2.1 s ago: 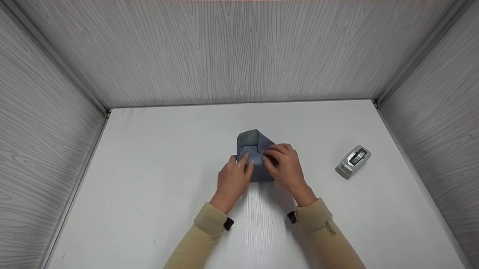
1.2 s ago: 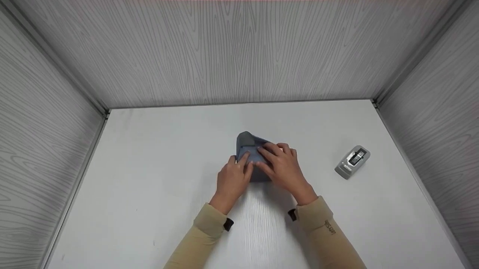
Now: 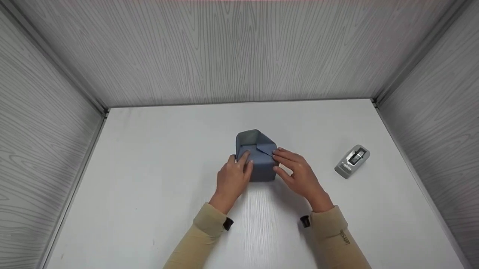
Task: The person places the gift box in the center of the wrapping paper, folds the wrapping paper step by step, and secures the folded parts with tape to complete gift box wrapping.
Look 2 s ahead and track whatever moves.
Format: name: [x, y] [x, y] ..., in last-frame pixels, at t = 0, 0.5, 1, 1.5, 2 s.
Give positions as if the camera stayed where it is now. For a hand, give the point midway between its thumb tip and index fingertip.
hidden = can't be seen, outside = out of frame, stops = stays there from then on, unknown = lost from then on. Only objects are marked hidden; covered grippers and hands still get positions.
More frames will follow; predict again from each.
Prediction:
right hand: [270, 158] [263, 156] [264, 147] [267, 139] unknown

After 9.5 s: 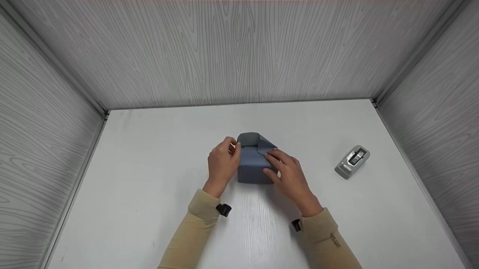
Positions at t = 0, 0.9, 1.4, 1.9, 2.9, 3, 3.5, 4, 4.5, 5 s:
left hand: [236, 142] [244, 152] [246, 151] [248, 154] [251, 158] [249, 160] [247, 164] [256, 159] [245, 149] [242, 140]

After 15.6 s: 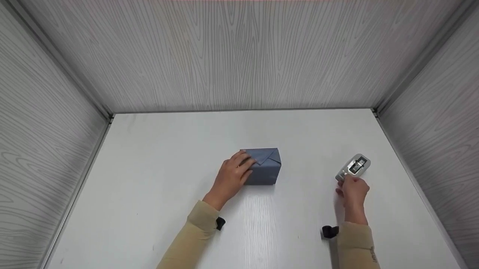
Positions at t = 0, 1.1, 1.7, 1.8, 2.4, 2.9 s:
right hand: [344, 174] [344, 180] [339, 181] [340, 181] [342, 185] unknown

